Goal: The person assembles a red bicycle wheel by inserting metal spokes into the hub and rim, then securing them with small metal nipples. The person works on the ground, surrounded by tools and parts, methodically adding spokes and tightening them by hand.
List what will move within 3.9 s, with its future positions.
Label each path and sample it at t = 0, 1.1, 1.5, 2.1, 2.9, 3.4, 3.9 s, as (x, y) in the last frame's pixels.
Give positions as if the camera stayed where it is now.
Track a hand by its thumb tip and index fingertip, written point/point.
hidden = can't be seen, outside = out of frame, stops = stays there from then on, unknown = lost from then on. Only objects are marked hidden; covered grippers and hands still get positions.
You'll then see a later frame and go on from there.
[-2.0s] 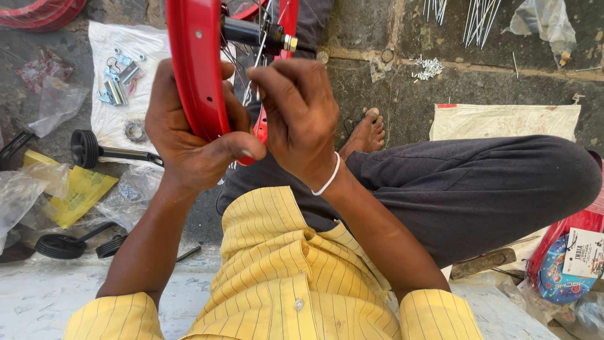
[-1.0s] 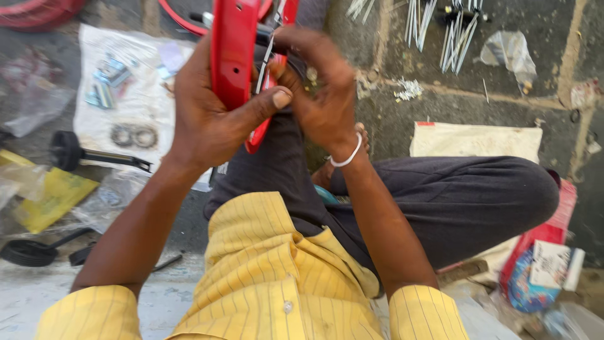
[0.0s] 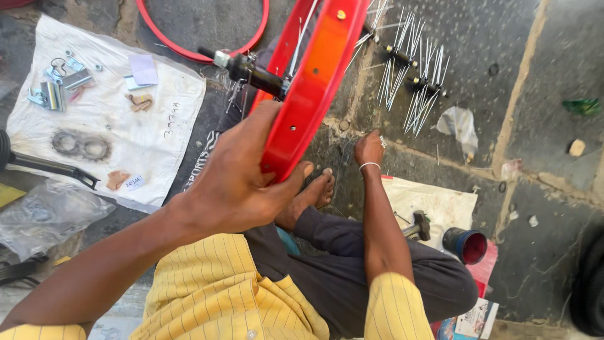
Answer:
red bicycle wheel with hub and spokes: (297, 71) (245, 97) (246, 88) (262, 96) (272, 90) (267, 91) (263, 94)
left hand: (307, 168)/(298, 111) (299, 170)/(288, 107) (289, 171)/(286, 113) (295, 166)/(289, 114) (301, 167)/(294, 119) (294, 166)/(285, 122) (295, 167)/(285, 124)
right hand: (365, 127)/(370, 129) (289, 143)/(279, 124) (277, 147)/(287, 140) (290, 146)/(300, 133) (288, 149)/(306, 144) (277, 148)/(300, 144) (282, 144)/(295, 138)

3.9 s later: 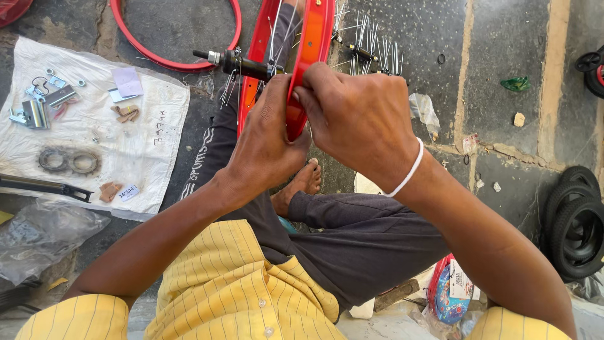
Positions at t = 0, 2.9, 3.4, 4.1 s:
red bicycle wheel with hub and spokes: (283, 57) (234, 77) (208, 90) (218, 73)
left hand: (306, 125)/(300, 82) (241, 133)/(220, 123) (226, 159)/(197, 144) (255, 127)/(245, 89)
right hand: (301, 93)/(311, 86) (300, 65)/(298, 60) (278, 105)/(281, 100) (218, 169)/(231, 163)

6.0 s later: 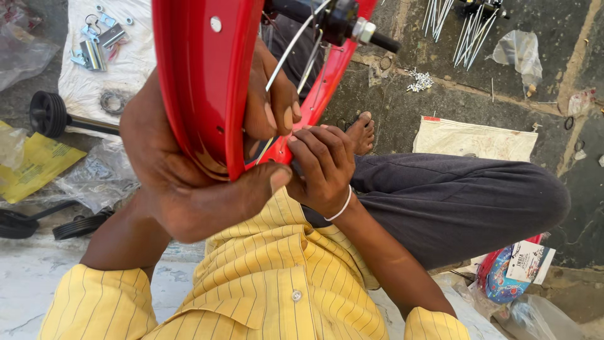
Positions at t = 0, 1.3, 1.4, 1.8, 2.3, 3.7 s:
red bicycle wheel with hub and spokes: (260, 47) (274, 13) (273, 9) outside (261, 0) (199, 37)
left hand: (278, 169)/(254, 108) (286, 116)/(254, 57) (291, 119)/(262, 59) (301, 131)/(251, 34) (302, 136)/(278, 59) (57, 98)/(89, 104)
right hand: (287, 157)/(294, 137) (415, 85)/(417, 80) (413, 80)/(417, 79) (406, 75)/(409, 78) outside (135, 99)/(161, 99)

